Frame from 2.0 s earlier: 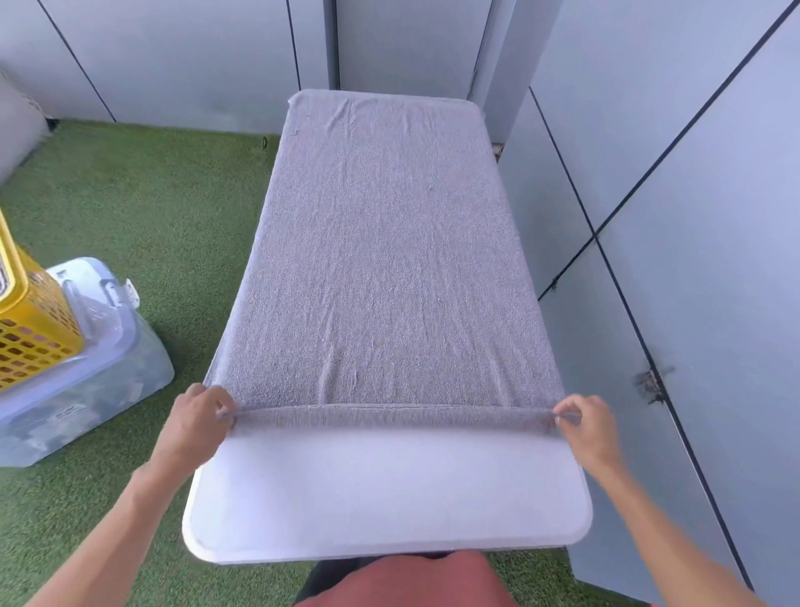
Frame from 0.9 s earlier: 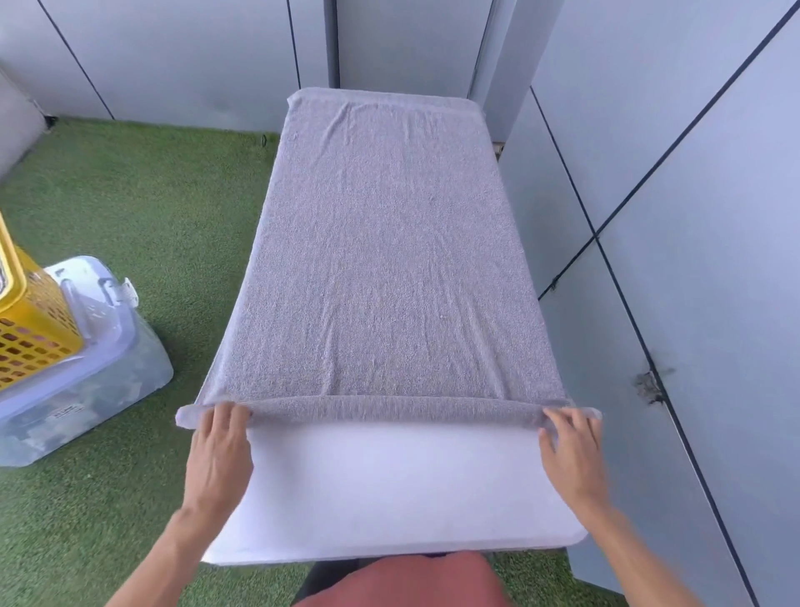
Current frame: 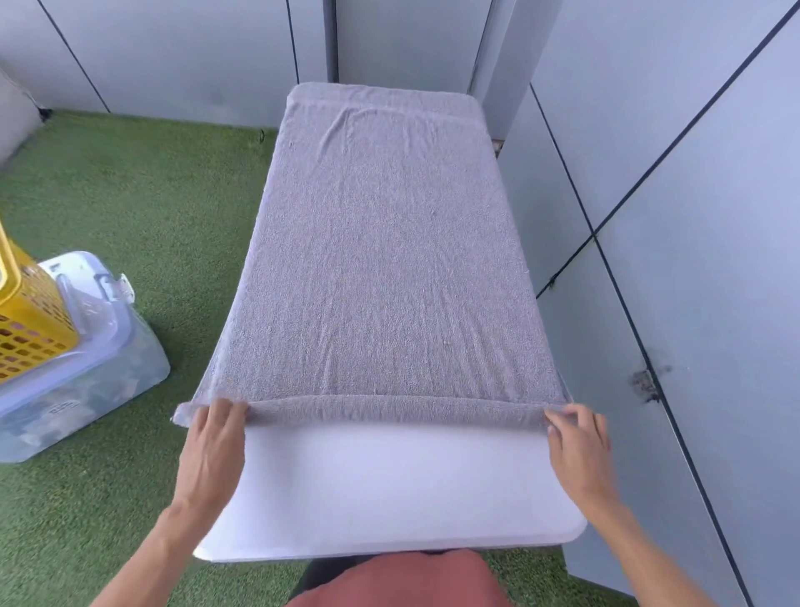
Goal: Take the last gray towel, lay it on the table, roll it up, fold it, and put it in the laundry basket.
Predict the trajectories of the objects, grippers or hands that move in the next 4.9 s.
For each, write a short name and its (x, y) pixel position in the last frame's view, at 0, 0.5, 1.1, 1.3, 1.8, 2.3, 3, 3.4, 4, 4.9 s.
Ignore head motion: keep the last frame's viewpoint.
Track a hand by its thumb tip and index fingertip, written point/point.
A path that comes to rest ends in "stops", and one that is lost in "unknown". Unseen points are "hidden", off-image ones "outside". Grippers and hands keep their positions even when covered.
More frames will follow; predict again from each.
gray towel: (388, 254) (384, 256) (385, 254) (384, 249) (383, 259) (384, 259) (384, 264) (383, 274) (383, 268) (382, 281)
left hand: (226, 435)/(237, 416) (217, 433)/(238, 416) (238, 446)/(243, 405) (233, 412)/(247, 393) (228, 404)/(241, 401) (241, 417)/(248, 395) (242, 438)/(243, 395) (222, 420)/(244, 404) (243, 431)/(246, 387) (248, 436)/(245, 396)
right hand: (555, 440)/(551, 420) (553, 436)/(550, 440) (532, 445)/(540, 411) (544, 421)/(540, 404) (545, 421)/(538, 413) (549, 421)/(538, 406) (527, 439)/(536, 404) (548, 435)/(538, 429) (523, 433)/(531, 396) (515, 442)/(528, 414)

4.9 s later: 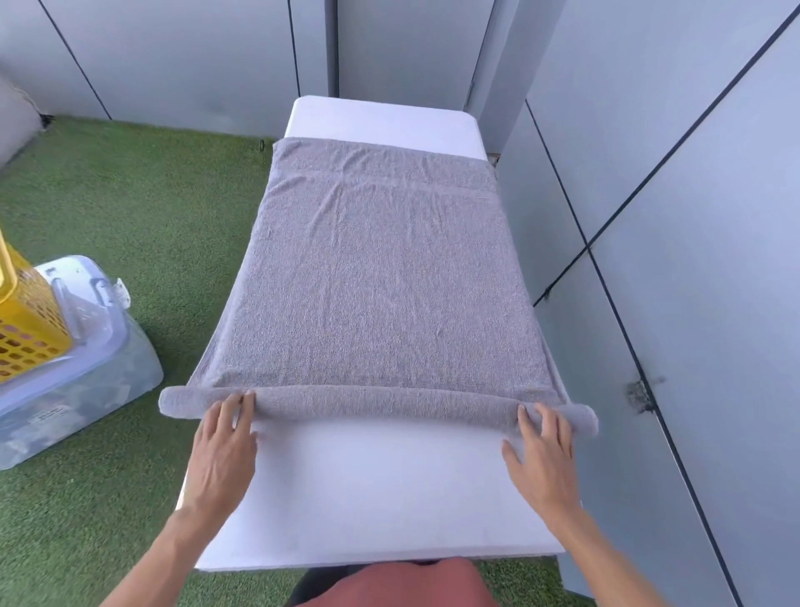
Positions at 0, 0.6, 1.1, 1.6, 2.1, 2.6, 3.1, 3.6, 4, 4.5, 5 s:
gray towel: (380, 288) (379, 298) (384, 291) (382, 309) (382, 300) (382, 314) (381, 308) (383, 320) (384, 315) (380, 329) (380, 320)
left hand: (243, 441)/(242, 400) (234, 406)/(245, 391) (241, 422)/(250, 391) (238, 408)/(251, 394) (248, 427)/(254, 387) (245, 416)/(250, 391) (241, 420)/(252, 383) (237, 396)/(255, 383) (257, 433)/(256, 385) (244, 399)/(260, 389) (253, 402)/(258, 368)
right hand: (511, 450)/(524, 422) (523, 437)/(524, 415) (517, 429)/(518, 402) (516, 432)/(512, 411) (514, 437)/(518, 399) (517, 422)/(512, 400) (514, 423)/(508, 392) (514, 415)/(510, 394) (510, 440)/(512, 400) (522, 424)/(508, 398) (506, 413)/(511, 379)

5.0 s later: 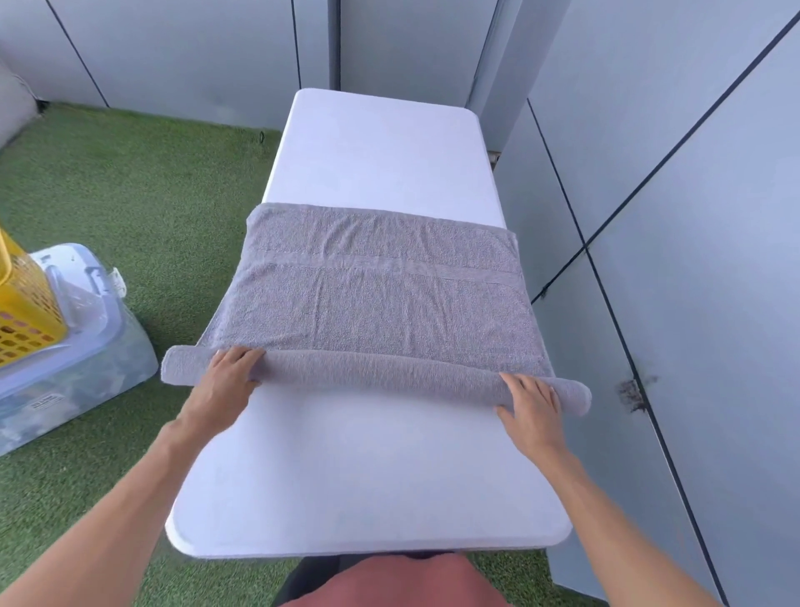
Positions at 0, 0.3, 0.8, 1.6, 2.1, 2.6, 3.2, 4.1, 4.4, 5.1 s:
gray towel: (378, 313) (377, 338) (379, 325) (381, 341) (375, 356) (380, 349) (378, 362) (375, 372) (376, 372) (376, 387)
left hand: (249, 392)/(255, 358) (244, 413)/(255, 386) (262, 418)/(256, 373) (265, 392)/(256, 378) (247, 410)/(255, 383) (263, 416)/(263, 368) (253, 376)/(262, 359) (253, 377)/(262, 362) (262, 409)/(267, 366) (261, 426)/(264, 373)
right hand: (500, 408)/(506, 375) (511, 434)/(508, 409) (492, 426)/(503, 388) (503, 413)/(509, 392) (508, 428)/(503, 399) (483, 422)/(499, 381) (494, 399)/(500, 376) (492, 391)/(498, 376) (491, 416)/(497, 376) (504, 430)/(505, 386)

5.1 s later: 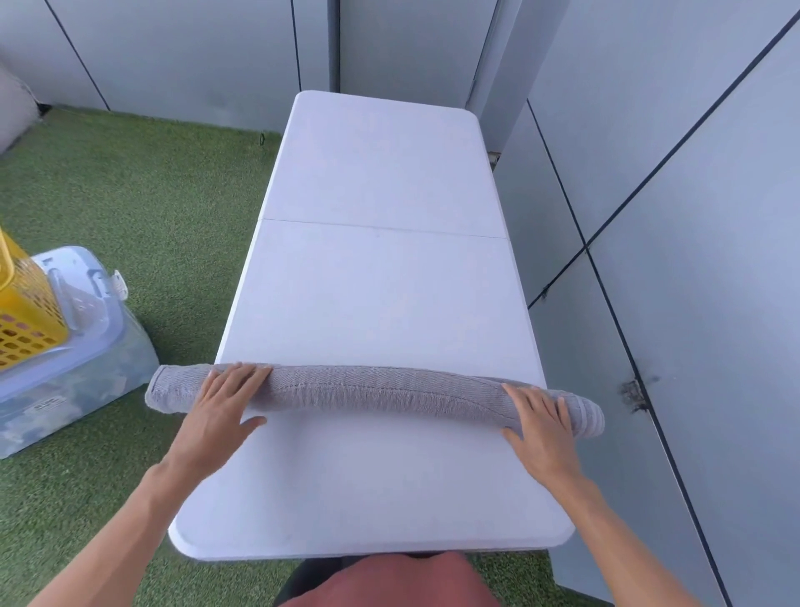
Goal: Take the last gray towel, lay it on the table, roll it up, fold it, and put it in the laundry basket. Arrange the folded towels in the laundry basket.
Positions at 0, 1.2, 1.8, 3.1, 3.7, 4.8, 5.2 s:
gray towel: (378, 388) (389, 358) (414, 397) outside outside outside outside
left hand: (262, 428)/(266, 375) (349, 416)/(310, 414) (413, 430)/(402, 448) outside outside outside outside
right hand: (505, 431)/(506, 387) (439, 414)/(465, 410) (411, 464)/(455, 402) outside outside outside outside

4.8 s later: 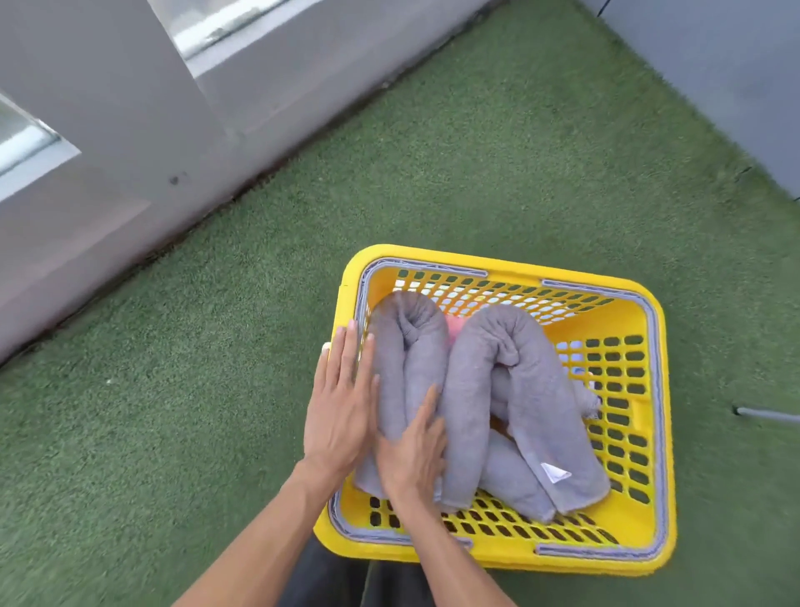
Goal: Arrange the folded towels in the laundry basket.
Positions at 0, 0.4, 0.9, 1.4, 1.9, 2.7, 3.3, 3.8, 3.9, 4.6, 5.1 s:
gray towel: (402, 382) (405, 392) (448, 388) (448, 388) (448, 388) (448, 388) (448, 388) (448, 388) (448, 388) hidden hidden
gray towel: (512, 388) (512, 388) (515, 398) (450, 404) (412, 384) (424, 397) stops
gray towel: (506, 466) (506, 466) (506, 466) (506, 466) (506, 466) (505, 422) (533, 444) (517, 442) (523, 448) (542, 405) (431, 390)
left hand: (370, 378)/(364, 338) (393, 387)/(385, 351) (483, 436)/(441, 398) (413, 411)/(387, 367) (392, 438)/(384, 395) (494, 434)/(464, 468) (525, 462)/(485, 453) (539, 464)/(502, 459) (538, 466)/(510, 462) (518, 442)/(493, 413) (384, 443)/(364, 391)
right hand: (374, 413)/(443, 386) (397, 425)/(439, 387) (540, 424)/(562, 404) (471, 412)/(482, 407) (422, 416)/(433, 397) (512, 411)/(520, 367) (555, 424)/(560, 405) (519, 428)/(530, 406) (529, 425)/(535, 417) (576, 407)/(572, 403) (457, 415)/(464, 404)

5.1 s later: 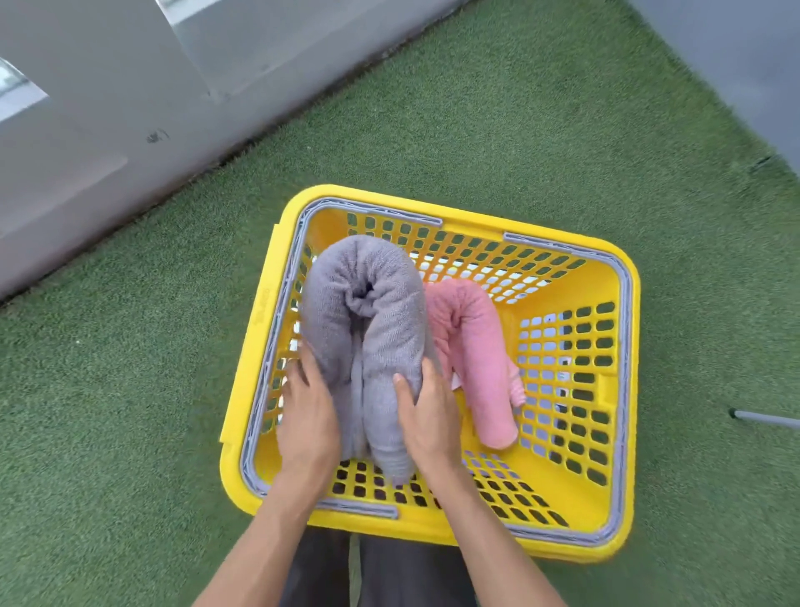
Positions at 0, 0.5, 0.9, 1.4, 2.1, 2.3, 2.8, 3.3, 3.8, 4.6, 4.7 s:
gray towel: (369, 344) (370, 339) (387, 350) stops
pink towel: (475, 350) (475, 350) (475, 350) (478, 339) (509, 358) (515, 364) (550, 360) (400, 353) (383, 346) (362, 341) (362, 341)
salmon pink towel: hidden hidden (455, 300) (455, 300) (455, 300) (455, 300) (455, 300) (455, 300) (455, 300) (467, 331) (464, 332)
left hand: (319, 401)/(299, 343) (335, 388)/(302, 351) (503, 385)/(504, 363) (450, 340)/(423, 299) (504, 366)/(471, 345) (489, 367)/(475, 360) (521, 362)/(511, 358) (346, 345)/(320, 323) (351, 422)/(321, 392) (484, 328)/(459, 315) (470, 325)/(442, 313)
right hand: (398, 375)/(410, 365) (390, 383)/(410, 355) (488, 386)/(501, 369) (474, 356)/(505, 333) (534, 366)/(562, 340) (533, 370)/(558, 349) (593, 375)/(608, 349) (462, 373)/(480, 334) (433, 400)/(461, 353) (502, 350)/(507, 333) (494, 350)/(498, 331)

